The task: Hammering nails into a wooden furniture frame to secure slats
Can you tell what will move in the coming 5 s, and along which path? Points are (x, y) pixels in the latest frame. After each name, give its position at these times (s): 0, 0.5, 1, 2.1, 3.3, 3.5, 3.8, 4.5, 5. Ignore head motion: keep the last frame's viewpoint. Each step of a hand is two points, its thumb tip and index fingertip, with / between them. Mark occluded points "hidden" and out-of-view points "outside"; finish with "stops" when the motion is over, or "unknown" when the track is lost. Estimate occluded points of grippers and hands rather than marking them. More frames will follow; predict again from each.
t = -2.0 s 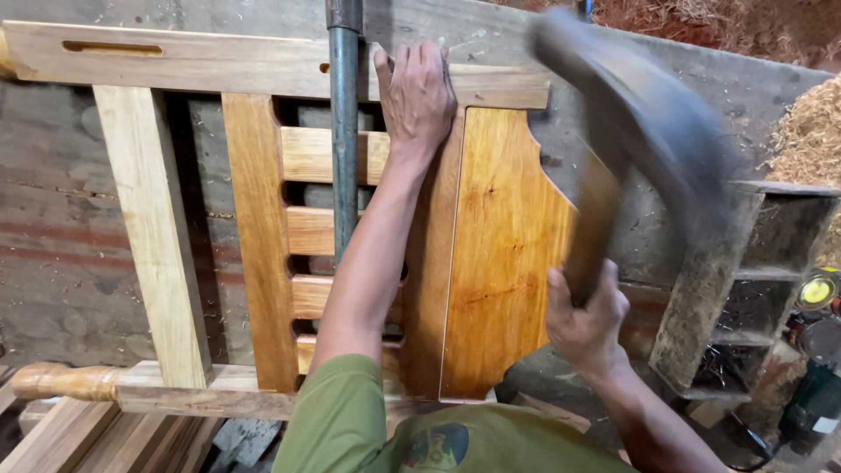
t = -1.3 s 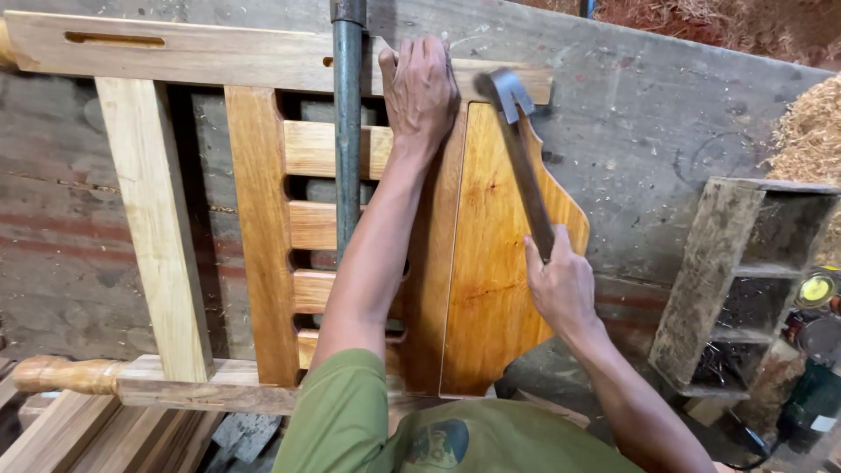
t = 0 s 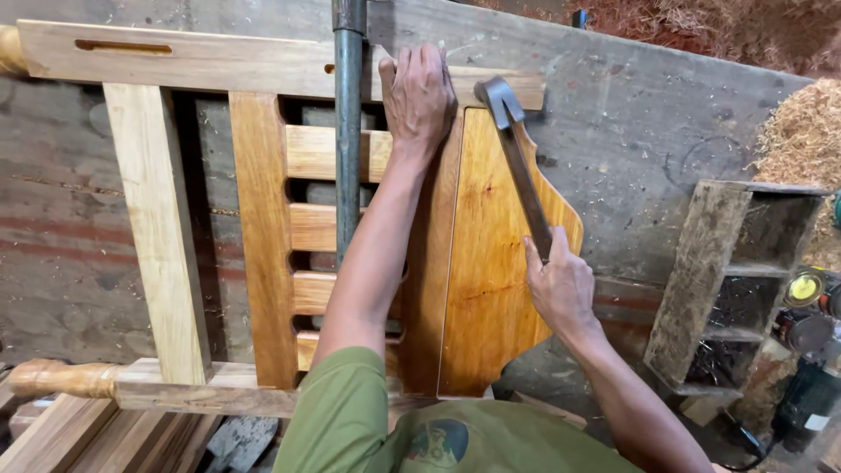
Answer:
claw hammer with wooden handle: (518, 164) (523, 161) (637, 260) (622, 286) (622, 286) (621, 273) (629, 259) (642, 233) (626, 220)
small dark nail: hidden hidden hidden hidden hidden (490, 412) (493, 330) (502, 88) (505, 89)
left hand: (435, 56)/(440, 73) (439, 53)/(438, 66) (568, 195)/(524, 135) (561, 452)/(544, 450) (553, 449)/(554, 444) (497, 408)/(489, 396) (463, 251)/(464, 248) (503, 92)/(508, 89) (503, 92)/(510, 92)
right hand: (526, 243)/(544, 241) (527, 242)/(546, 237) (614, 332)/(640, 324) (753, 310)/(746, 304) (595, 424)/(610, 409) (591, 365)/(636, 341) (621, 341)/(642, 326) (603, 324)/(601, 323) (592, 314)/(586, 316)

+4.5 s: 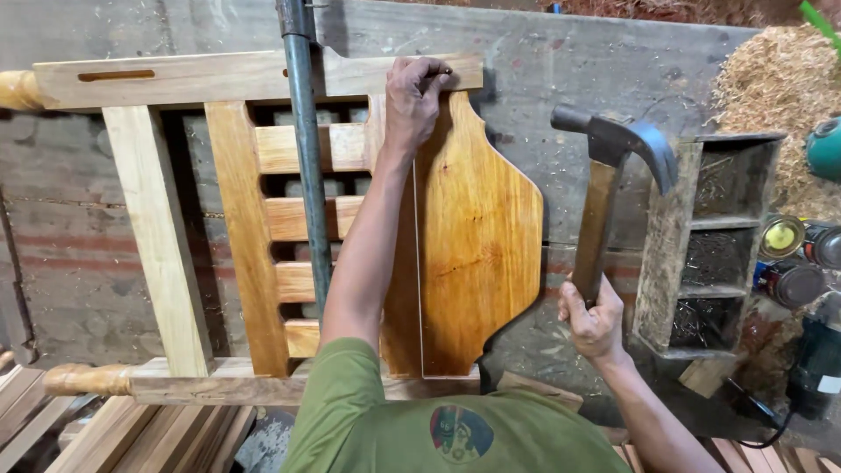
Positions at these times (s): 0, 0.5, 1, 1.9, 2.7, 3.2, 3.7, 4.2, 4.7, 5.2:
claw hammer with wooden handle: (599, 194) (581, 183) (536, 179) (504, 144) (503, 139) (505, 133) (503, 136) (507, 138) (506, 141) (515, 135)
left hand: (448, 75)/(450, 71) (447, 74)/(452, 74) (448, 75)/(451, 74) (448, 79)/(450, 82) (453, 80)/(451, 82) (404, 61)/(407, 69) (404, 62)/(407, 77) (401, 62)/(405, 72) stops
right hand: (569, 284)/(568, 285) (554, 274)/(552, 278) (536, 263)/(545, 241) (516, 229)/(530, 218) (511, 227)/(531, 218) (512, 220)/(531, 215) (510, 219)/(528, 211) (511, 224)/(530, 214) stops

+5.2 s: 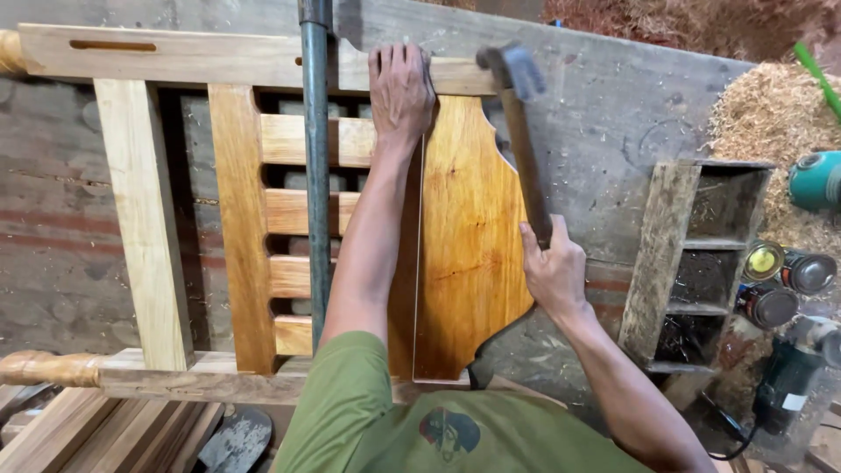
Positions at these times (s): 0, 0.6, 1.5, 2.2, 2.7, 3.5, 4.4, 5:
claw hammer with wooden handle: (522, 142) (508, 154) (566, 223) (566, 223) (566, 223) (566, 223) (657, 328) (554, 367)
small dark nail: hidden hidden hidden (713, 265) (675, 322) hidden (426, 426) (440, 422)
left hand: (421, 56)/(421, 64) (418, 56)/(421, 67) outside (623, 392)/(638, 367) (674, 314)/(666, 296) (553, 404)/(550, 396) (429, 422)/(428, 422) (441, 418)/(443, 417)
right hand: (522, 228)/(533, 222) (515, 224)/(534, 209) (705, 301)/(694, 309) (722, 275)/(718, 273) (683, 332)/(677, 329) (715, 295)/(730, 291) (604, 437)/(615, 451) (599, 461)/(612, 467)

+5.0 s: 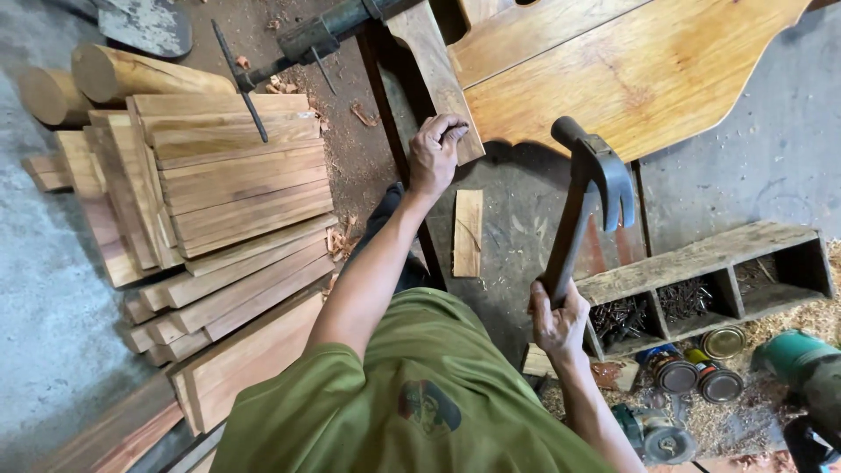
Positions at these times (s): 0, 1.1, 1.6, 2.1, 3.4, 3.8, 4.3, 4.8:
claw hammer with wooden handle: (577, 210) (585, 264) (820, 458) (781, 424) (559, 218) (567, 220) (557, 222) (543, 220)
left hand: (466, 125)/(468, 127) (575, 230)/(582, 223) (697, 291)/(700, 292) (750, 329)/(760, 327) (455, 125)/(458, 123) (461, 130)/(465, 132) stops
right hand: (536, 282)/(534, 297) (555, 321)/(563, 317) (706, 428)/(701, 419) (683, 415)/(669, 405) (547, 290)/(549, 301) (548, 292)/(550, 305) (541, 292)/(545, 294) (532, 291)/(539, 287)

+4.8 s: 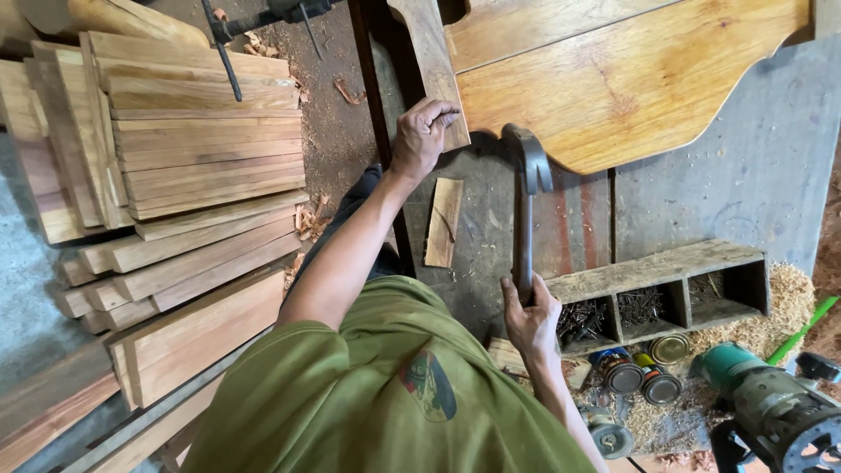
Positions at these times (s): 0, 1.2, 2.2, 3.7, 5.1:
claw hammer with wooden handle: (524, 213) (509, 181) (495, 175) (516, 181) (506, 176)
left hand: (456, 110)/(460, 112) (464, 114)/(465, 116) (450, 67)/(437, 94) stops
right hand: (506, 282)/(514, 278) (501, 257)/(512, 262) (493, 254)/(508, 264) (495, 257)/(506, 267) (492, 249)/(503, 255)

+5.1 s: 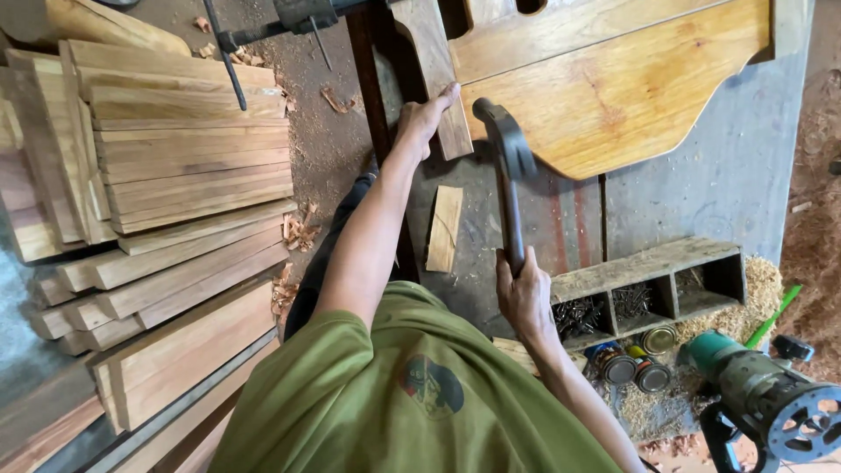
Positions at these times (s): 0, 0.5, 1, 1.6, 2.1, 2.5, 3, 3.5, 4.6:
claw hammer with wooden handle: (510, 187) (511, 204) (493, 262) (493, 262) (493, 262) (493, 262) (492, 240) (564, 223) (536, 167)
small dark nail: hidden hidden hidden hidden hidden hidden (461, 133) (422, 14) (432, 28)
left hand: (460, 83)/(435, 109) (456, 96)/(429, 115) (606, 408)/(633, 438) (442, 193)/(481, 166) (432, 171)/(444, 149) (541, 230)/(558, 220) (473, 117)/(480, 112) (425, 21)/(424, 23) (440, 24)/(441, 31)
right hand: (501, 256)/(510, 261) (495, 267)/(505, 272) (472, 307)/(494, 303) (640, 335)/(643, 332) (642, 305)/(637, 309) (631, 290)/(616, 288) (471, 250)/(513, 255) (506, 266)/(518, 266) (495, 238)/(505, 234)

